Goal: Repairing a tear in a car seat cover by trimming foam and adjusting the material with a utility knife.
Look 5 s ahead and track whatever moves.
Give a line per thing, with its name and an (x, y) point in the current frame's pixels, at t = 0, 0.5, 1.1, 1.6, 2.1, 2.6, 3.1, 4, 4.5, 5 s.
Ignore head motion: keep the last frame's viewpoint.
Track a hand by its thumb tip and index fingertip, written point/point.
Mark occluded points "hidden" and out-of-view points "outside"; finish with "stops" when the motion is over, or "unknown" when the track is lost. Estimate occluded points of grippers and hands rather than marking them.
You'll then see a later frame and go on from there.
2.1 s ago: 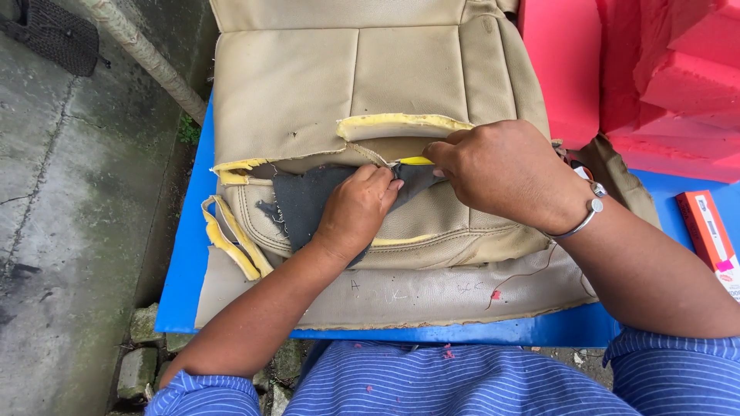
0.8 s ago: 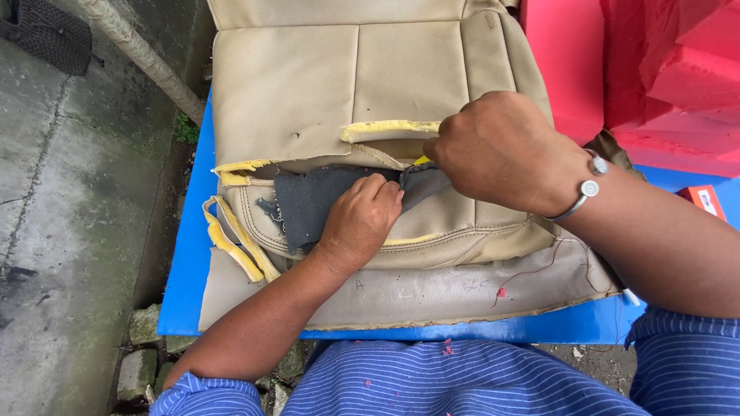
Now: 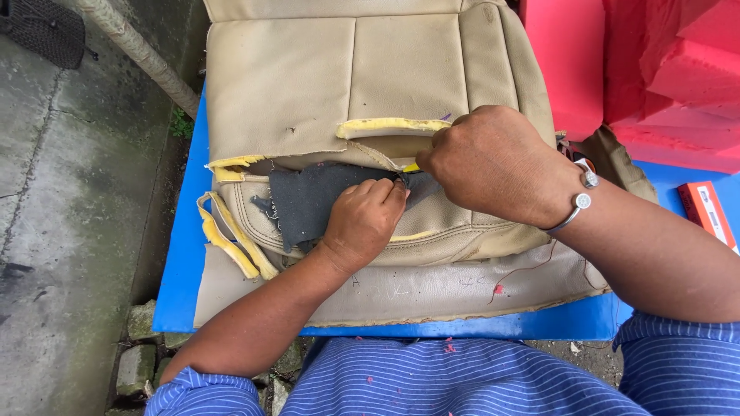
yellow utility knife: (413, 168) (454, 144) (425, 165) (436, 164) (431, 169) (452, 160) (438, 115) (422, 82) (414, 125) (419, 138)
torn beige car seat cover with dark fabric flap: (378, 128) (379, 130) (378, 130) (379, 130) (377, 131) (377, 130) (380, 121) (379, 102) (373, 103) (372, 103)
left hand: (405, 190)/(396, 196) (404, 191)/(394, 184) (411, 186)/(399, 199) (402, 183)/(401, 195) (406, 193)/(411, 196) (404, 191)/(409, 196) (407, 171)/(411, 142) (404, 132)/(404, 121) (407, 154)/(406, 156) (409, 154)/(409, 156)
right hand: (457, 158)/(447, 169) (515, 133)/(501, 144) (477, 157)/(443, 159) (479, 156)/(452, 158) (486, 158)/(440, 157) (505, 148)/(481, 160) (467, 123)/(449, 100) (437, 95)/(428, 77) (444, 127)/(438, 128) (455, 137)/(445, 147)

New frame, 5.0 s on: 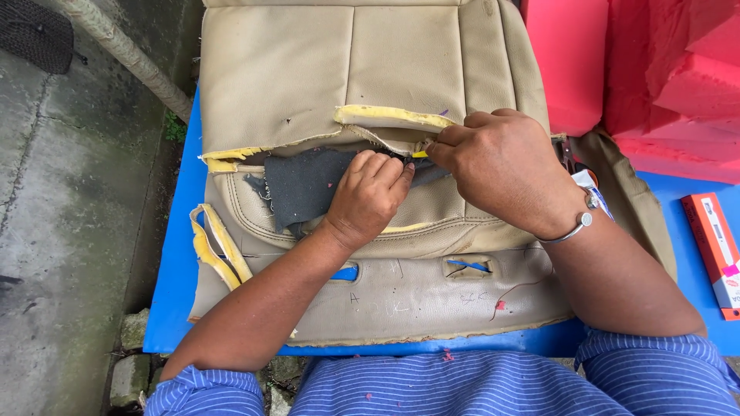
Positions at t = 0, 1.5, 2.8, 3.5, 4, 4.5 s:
yellow utility knife: (421, 154) (425, 161) (446, 151) (421, 162) (447, 161) (421, 162)
left hand: (411, 170)/(410, 172) (411, 172)/(401, 188) (408, 187)/(400, 166) (412, 191)/(399, 158) stops
right hand: (459, 153)/(448, 163) (464, 161)/(445, 165) (496, 149)/(467, 151) (455, 170)/(448, 172) (499, 170)/(477, 174) (451, 174)/(446, 175)

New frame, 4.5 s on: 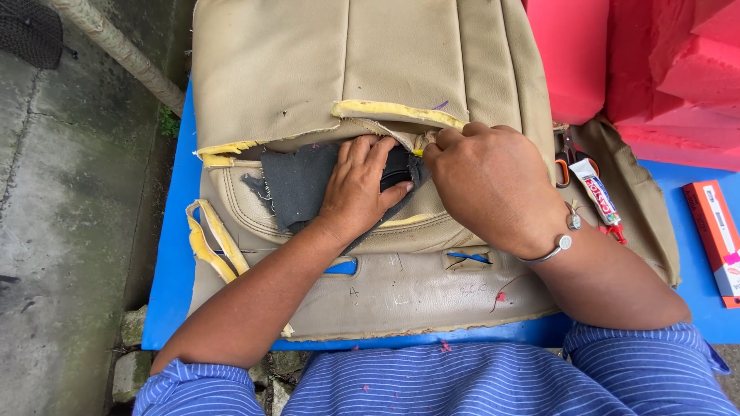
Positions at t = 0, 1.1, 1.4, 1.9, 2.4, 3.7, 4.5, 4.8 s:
yellow utility knife: (419, 153) (428, 152) (458, 145) (455, 141) (450, 142) (448, 156) (440, 151) (422, 156)
left hand: (407, 184)/(394, 145) (408, 184)/(395, 144) (406, 179)/(403, 149) (410, 162)/(414, 152) (416, 163)/(420, 146) (407, 164)/(407, 163) (415, 178)/(409, 125) (417, 182)/(401, 117)
right hand: (449, 165)/(444, 166) (463, 163)/(455, 166) (512, 149)/(489, 148) (506, 149)/(488, 148) (498, 148)/(483, 149) (490, 162)/(477, 167) (494, 159)/(470, 156) (465, 164)/(452, 165)

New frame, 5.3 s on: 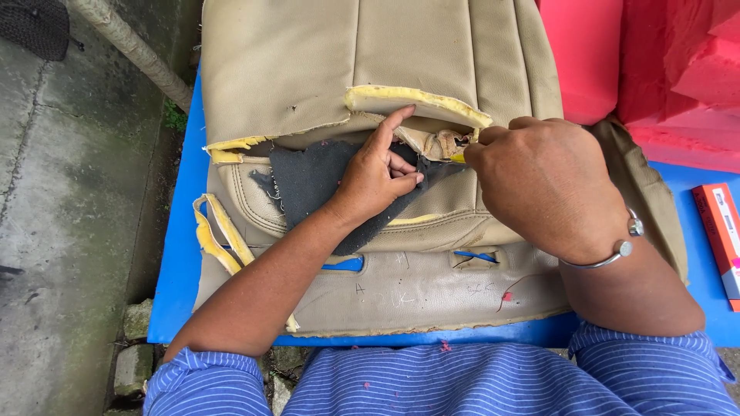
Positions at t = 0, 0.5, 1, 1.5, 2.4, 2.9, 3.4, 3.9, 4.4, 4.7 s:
yellow utility knife: (458, 158) (430, 154) (435, 155) (433, 152) outside (675, 34) (487, 132) (463, 152) (449, 153) (440, 151)
left hand: (419, 180)/(412, 110) (419, 180)/(411, 111) (420, 180)/(389, 93) (421, 181)/(388, 92) (426, 162)/(418, 150) (423, 153)/(422, 142) (423, 161)/(423, 155) (405, 140)/(409, 140) (429, 172)/(419, 119) (433, 173)/(419, 113)
right hand: (504, 159)/(494, 174) (463, 165)/(459, 169) (471, 166)/(463, 172) (467, 165)/(456, 157) (615, 9)/(635, 23) (710, 26)/(681, 67) (539, 141)/(496, 118) (511, 170)/(477, 146) (492, 169)/(458, 140) (478, 174)/(452, 141)

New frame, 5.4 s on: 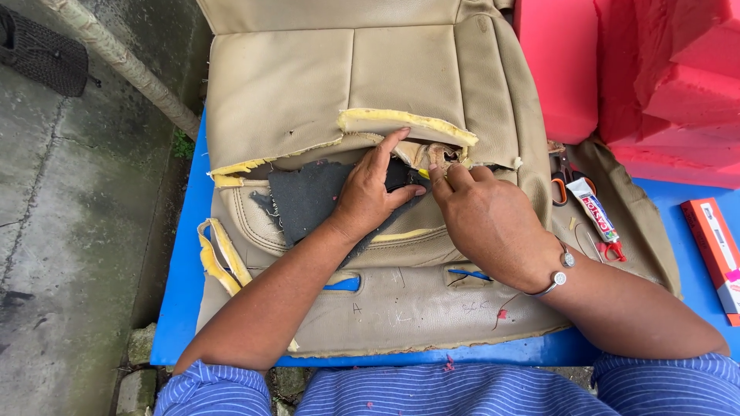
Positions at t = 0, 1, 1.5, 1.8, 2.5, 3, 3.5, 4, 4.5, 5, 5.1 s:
yellow utility knife: (424, 173) (446, 174) (445, 169) (434, 175) (425, 177) (421, 173) (422, 183) (421, 178) (425, 181) (424, 173) (424, 173)
left hand: (428, 188)/(408, 124) (404, 165)/(413, 159) (413, 170)/(415, 160) (415, 177)/(417, 150) (412, 180)/(416, 146) (409, 180)/(410, 138) stops
right hand: (456, 196)/(438, 173) (488, 198)/(457, 172) (487, 195)/(458, 163) (475, 200)/(448, 170) (442, 202)/(428, 176) (446, 188)/(430, 173) (459, 200)/(435, 178) (463, 199)/(438, 172) (470, 203)/(447, 176) (457, 202)/(438, 181) (454, 201)/(438, 182)

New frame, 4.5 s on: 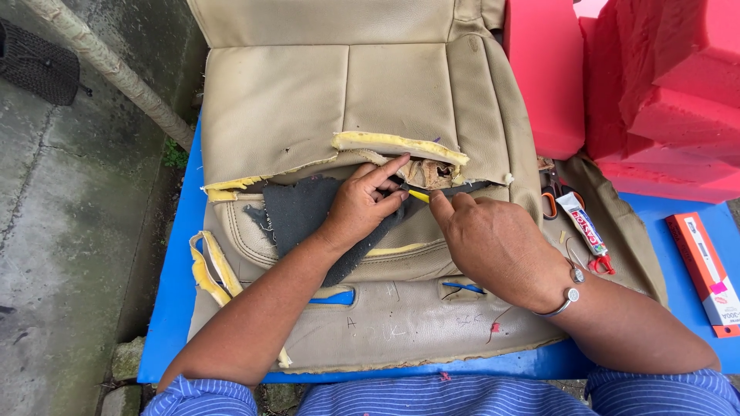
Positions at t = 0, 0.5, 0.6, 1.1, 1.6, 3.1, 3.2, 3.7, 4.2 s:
yellow utility knife: (420, 196) (419, 189) (418, 189) (413, 190) (428, 197) (430, 194) (439, 197) (419, 194) (412, 196)
right hand: (464, 219)/(441, 191) (451, 218)/(433, 196) (448, 217)/(432, 198) (438, 214)/(422, 203) (463, 217)/(440, 205) (472, 223)/(439, 195) (491, 225)/(451, 199) (455, 227)/(426, 193) (438, 227)/(418, 197)

